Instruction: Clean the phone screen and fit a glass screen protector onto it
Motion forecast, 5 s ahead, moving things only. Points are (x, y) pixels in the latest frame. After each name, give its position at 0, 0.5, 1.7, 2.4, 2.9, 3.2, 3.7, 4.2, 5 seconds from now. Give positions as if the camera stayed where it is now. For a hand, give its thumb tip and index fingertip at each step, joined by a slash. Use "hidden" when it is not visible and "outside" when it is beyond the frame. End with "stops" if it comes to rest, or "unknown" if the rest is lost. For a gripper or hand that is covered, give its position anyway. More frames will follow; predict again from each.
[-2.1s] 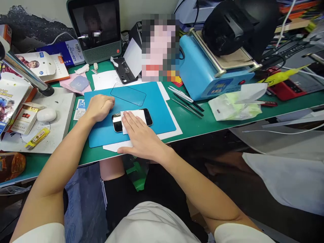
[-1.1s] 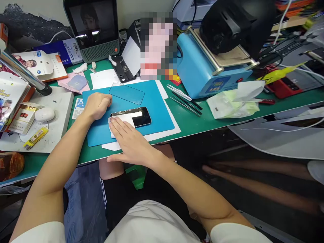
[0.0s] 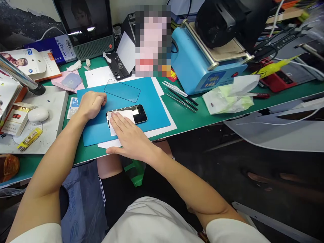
white cleaning wipe: (122, 122) (143, 119) (115, 120) (132, 122) (123, 127) (121, 119) (137, 127) (124, 132) (148, 124)
right hand: (104, 155)/(110, 120) (122, 140)/(128, 111) (96, 153)/(102, 118) (119, 154)/(117, 120) (110, 158)/(109, 123) (107, 150)/(107, 116) (126, 155)/(123, 124) (112, 160)/(109, 128) (137, 148)/(138, 118)

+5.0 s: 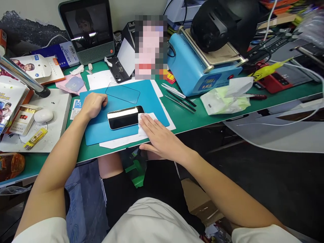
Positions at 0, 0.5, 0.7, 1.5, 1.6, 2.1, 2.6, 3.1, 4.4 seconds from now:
white cleaning wipe: (147, 124) (147, 122) (143, 115) (142, 115) (137, 113) (115, 119) (145, 112) (117, 119) (144, 113)
right hand: (137, 147)/(138, 118) (134, 143)/(136, 117) (128, 133)/(131, 111) (130, 136)/(131, 112) (125, 135)/(126, 111) (100, 147)/(102, 118) (128, 133)/(133, 107) (98, 152)/(105, 117) (140, 130)/(133, 112)

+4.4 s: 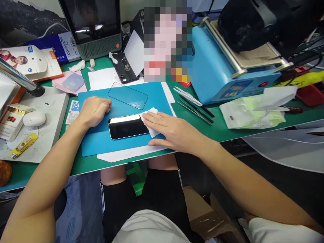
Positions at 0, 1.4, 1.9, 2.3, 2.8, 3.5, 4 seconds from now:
white cleaning wipe: (151, 122) (138, 107) (132, 101) (124, 105) (107, 104) (105, 106) (105, 106)
black-rimmed glass screen protector: (128, 96) (128, 96) (128, 96) (128, 96) (128, 95) (132, 96) (137, 107)
left hand: (107, 106)/(103, 113) (110, 111)/(110, 118) (113, 106)/(113, 103) (118, 110)/(120, 112) (105, 103)/(106, 97) (111, 98)/(112, 94) (114, 107)/(122, 104)
right hand: (145, 141)/(137, 119) (142, 106)/(141, 112) (137, 103)/(129, 103) (142, 92)/(136, 84) (136, 105)/(131, 88) (141, 96)/(134, 78) (143, 121)/(127, 100)

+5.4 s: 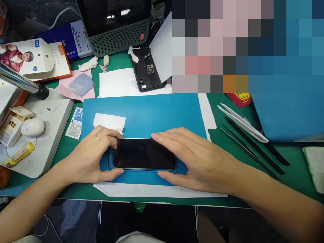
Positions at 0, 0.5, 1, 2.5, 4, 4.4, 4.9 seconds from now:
black-rimmed glass screen protector: (141, 155) (147, 149) stops
left hand: (121, 166)/(115, 152) (122, 159)/(117, 150) (122, 157)/(122, 148) (122, 158)/(128, 144) (125, 159)/(126, 137) (126, 159)/(127, 137) (123, 157)/(126, 138)
right hand: (157, 166)/(149, 138) (168, 167)/(155, 134) (169, 168)/(159, 137) (169, 167)/(158, 137) (168, 165)/(159, 138) stops

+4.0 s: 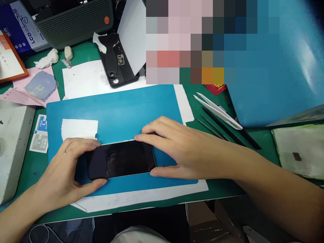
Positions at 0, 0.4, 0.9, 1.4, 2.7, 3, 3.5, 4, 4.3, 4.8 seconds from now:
left hand: (102, 171)/(98, 147) (103, 170)/(99, 147) (100, 168)/(99, 148) (101, 170)/(99, 148) (102, 171)/(100, 150) (103, 176)/(99, 151) (102, 174)/(99, 149) (102, 171)/(100, 149) (102, 172)/(99, 152) (103, 173)/(101, 153)

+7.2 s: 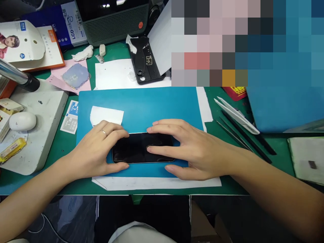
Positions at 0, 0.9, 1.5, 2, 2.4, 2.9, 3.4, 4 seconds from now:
white cleaning wipe: (107, 117) (107, 120) (108, 118) (107, 119) (109, 123) (115, 134) (136, 144) (137, 148)
left hand: (127, 162)/(128, 138) (95, 124)/(105, 118) (103, 123)/(107, 120) (105, 121)/(101, 126) (107, 124)/(102, 129) (113, 135)/(109, 140) (129, 162)/(138, 149) (140, 191)/(137, 148)
right hand: (162, 164)/(149, 152) (142, 158)/(120, 142) (165, 114)/(153, 116) (164, 116)/(154, 117) (162, 118)/(151, 117) (161, 118)/(150, 118) (159, 119)/(149, 120) (156, 120)/(149, 119)

